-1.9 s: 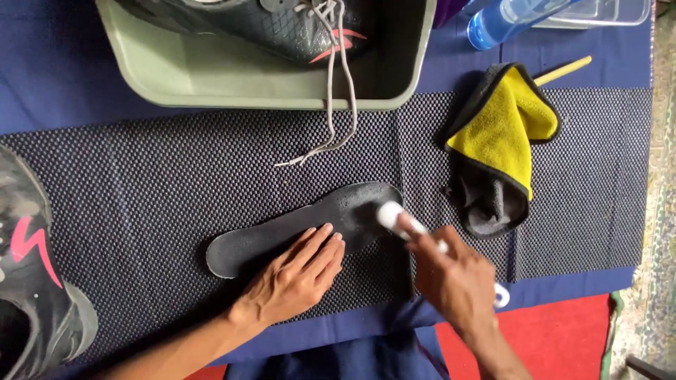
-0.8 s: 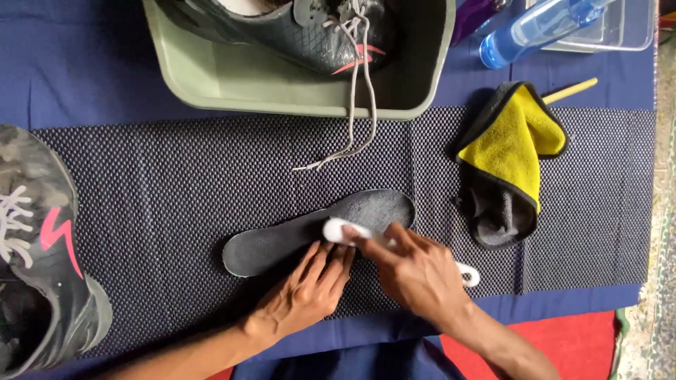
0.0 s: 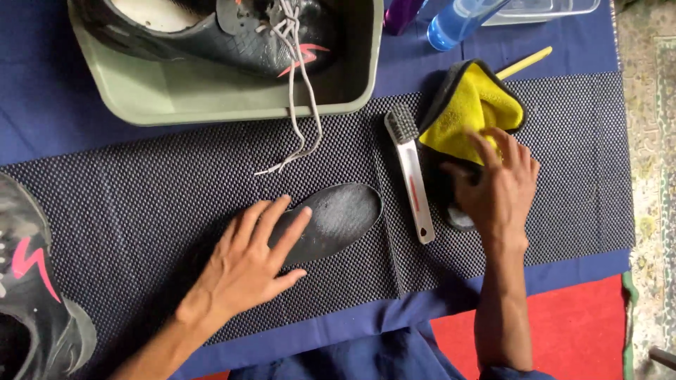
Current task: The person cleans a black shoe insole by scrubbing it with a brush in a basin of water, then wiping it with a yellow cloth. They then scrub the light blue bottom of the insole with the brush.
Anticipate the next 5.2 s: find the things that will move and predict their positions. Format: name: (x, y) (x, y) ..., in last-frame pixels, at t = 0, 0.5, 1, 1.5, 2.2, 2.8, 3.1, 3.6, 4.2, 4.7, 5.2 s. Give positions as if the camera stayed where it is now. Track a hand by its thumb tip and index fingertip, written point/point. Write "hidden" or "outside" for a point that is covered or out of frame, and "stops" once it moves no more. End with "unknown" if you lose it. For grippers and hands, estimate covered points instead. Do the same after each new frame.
black and light blue insole: (294, 229) (295, 231) (285, 230) (287, 230) (277, 233) (282, 234) (281, 236) (281, 236) (278, 238) (267, 251) (281, 235)
yellow and gray cloth: (472, 129) (549, 184) (397, 223) (418, 201) (376, 209) (391, 205) (388, 208) (471, 205) (392, 205) (377, 224) (379, 210)
left hand: (305, 274)/(306, 212) (294, 266)/(295, 206) (298, 263)/(299, 214) (296, 261)/(294, 223) (295, 266)/(278, 239) (295, 262)/(292, 219) (295, 264)/(293, 219) (294, 262)/(291, 217) (295, 263)/(285, 215) (292, 270)/(278, 211) (291, 265)/(279, 207)
right hand: (456, 171)/(474, 130) outside/(663, 170) (350, 297)/(350, 291) (376, 223)/(371, 208) (319, 259)/(313, 222) (353, 258)/(343, 218) (348, 266)/(335, 224) (517, 217)/(483, 182) (366, 233)/(370, 246) (316, 276)/(301, 255) (355, 249)/(328, 198)

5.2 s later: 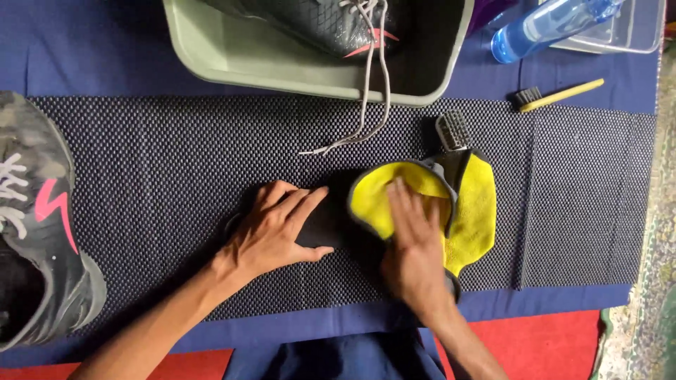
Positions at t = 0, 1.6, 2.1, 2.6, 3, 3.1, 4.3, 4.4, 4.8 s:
black and light blue insole: (322, 220) (328, 216) (331, 205) (304, 196) (339, 197) (338, 196) (327, 208) (330, 203) (336, 208)
yellow and gray cloth: (428, 211) (490, 230) (582, 248) (497, 198) (446, 212) (409, 226) (414, 166) (429, 155) (574, 206)
left hand: (326, 251)/(327, 190) (343, 230)/(340, 176) (327, 202)/(333, 186) (293, 235)/(309, 238) (318, 280)/(321, 259) (312, 278)/(313, 252) (317, 273)/(317, 256) (318, 274)/(319, 257) (308, 282)/(309, 263)
right hand: (393, 246)/(382, 191) (547, 256)/(525, 219) (603, 275)/(667, 308) (538, 218)/(526, 207) (403, 294)/(392, 262) (358, 299)/(339, 257) (387, 200)/(371, 165) (402, 177)/(394, 140) outside

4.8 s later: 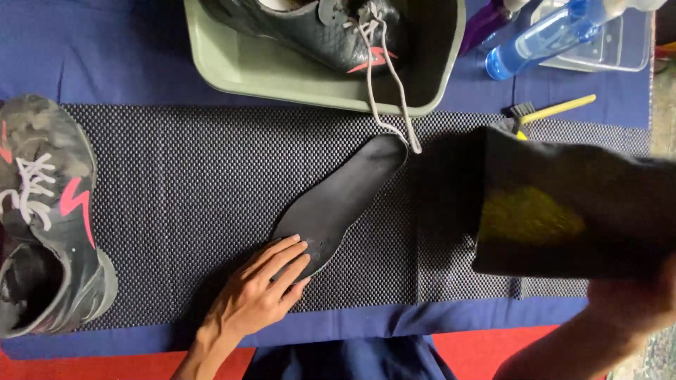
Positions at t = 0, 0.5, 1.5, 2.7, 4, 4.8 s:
black and light blue insole: (336, 205) (322, 216) (350, 201) stops
yellow and gray cloth: (565, 206) (528, 176) (528, 176) (523, 183) (552, 195) (552, 195)
left hand: (308, 276)/(310, 257) (246, 250)/(259, 244) (271, 225)/(270, 187) (348, 227)/(355, 212) (344, 227)/(353, 221) (358, 240)/(358, 223)
right hand: (671, 245)/(673, 199) (391, 206)/(392, 159) (425, 185)/(425, 161) (542, 206)/(546, 192) (570, 118)/(564, 106) (569, 7)/outside

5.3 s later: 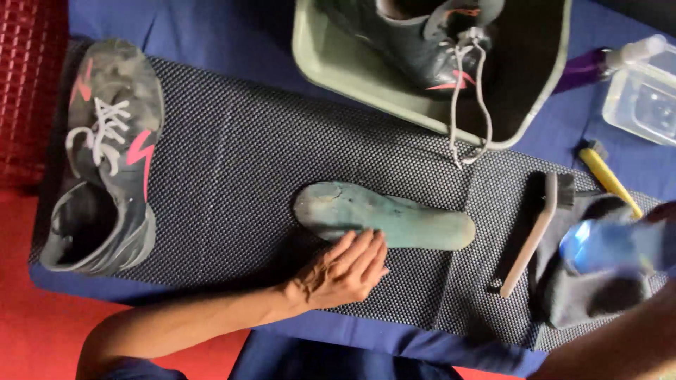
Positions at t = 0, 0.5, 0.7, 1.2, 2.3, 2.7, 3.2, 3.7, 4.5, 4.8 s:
white brush: (537, 234) (537, 234) (537, 234) (537, 234) (537, 234) (537, 234) outside outside outside outside
blue spray bottle: (535, 175) (408, 257) (425, 259) (490, 275) (646, 118) (635, 120) stops
left hand: (389, 271)/(385, 245) (393, 281)/(383, 257) (393, 282)/(384, 252) (394, 284)/(388, 254) (399, 283)/(399, 256) (402, 278)/(402, 254) (398, 272)/(406, 256) (400, 278)/(402, 251) stops

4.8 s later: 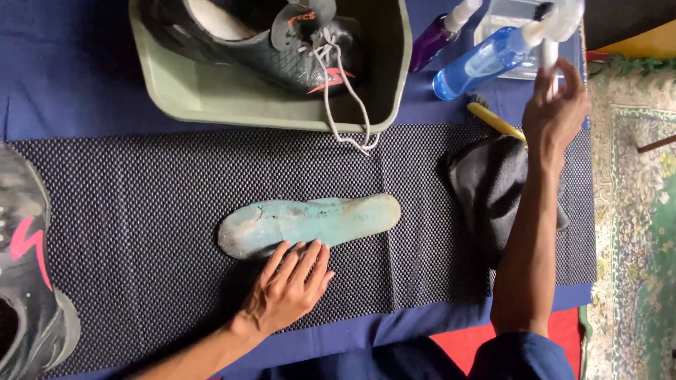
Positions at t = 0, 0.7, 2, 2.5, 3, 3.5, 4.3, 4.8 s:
white brush: (550, 63) (448, 207) (438, 217) (432, 221) (427, 220) (427, 220) (446, 197) (435, 197)
left hand: (333, 272)/(327, 246) (343, 255)/(342, 227) (347, 263)/(349, 230) (356, 265)/(365, 228) (378, 263)/(382, 222) (388, 261)/(386, 218) (390, 265)/(396, 210) (388, 263)/(396, 210)
right hand: (534, 67)/(539, 68) (431, 212)/(421, 200) (421, 226)/(411, 210) (413, 224)/(410, 206) (411, 217)/(412, 203) (409, 218)/(412, 206) (417, 201)/(417, 185) (413, 200)/(412, 183)

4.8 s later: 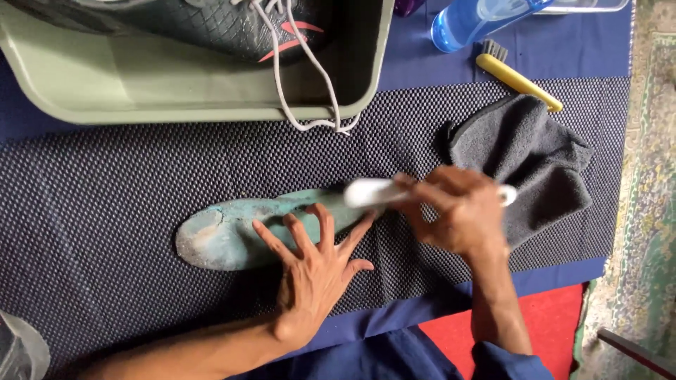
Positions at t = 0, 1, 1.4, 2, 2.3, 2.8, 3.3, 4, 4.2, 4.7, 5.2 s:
white brush: (429, 193) (435, 200) (420, 198) (442, 201) (431, 199) (434, 208) (421, 228) (412, 233) (419, 226) (409, 209) (394, 208)
left hand: (375, 265)/(381, 210) (375, 267)/(381, 212) (375, 265)/(381, 212) (376, 266)/(383, 212) (376, 268)/(383, 215) (377, 272)/(378, 213) (369, 291)/(368, 226) (326, 278)/(323, 231) (323, 279)/(323, 230) (320, 288)/(323, 229) (319, 287)/(321, 228)
right hand: (403, 195)/(401, 176) (398, 199)/(395, 182) (392, 200)/(390, 183) (403, 203)/(401, 186) (399, 204)/(398, 187) (402, 214)/(401, 196) (400, 224)/(403, 210) (389, 231)/(390, 216) (391, 226)/(389, 212) (380, 212)/(376, 192) (361, 210)/(359, 193)

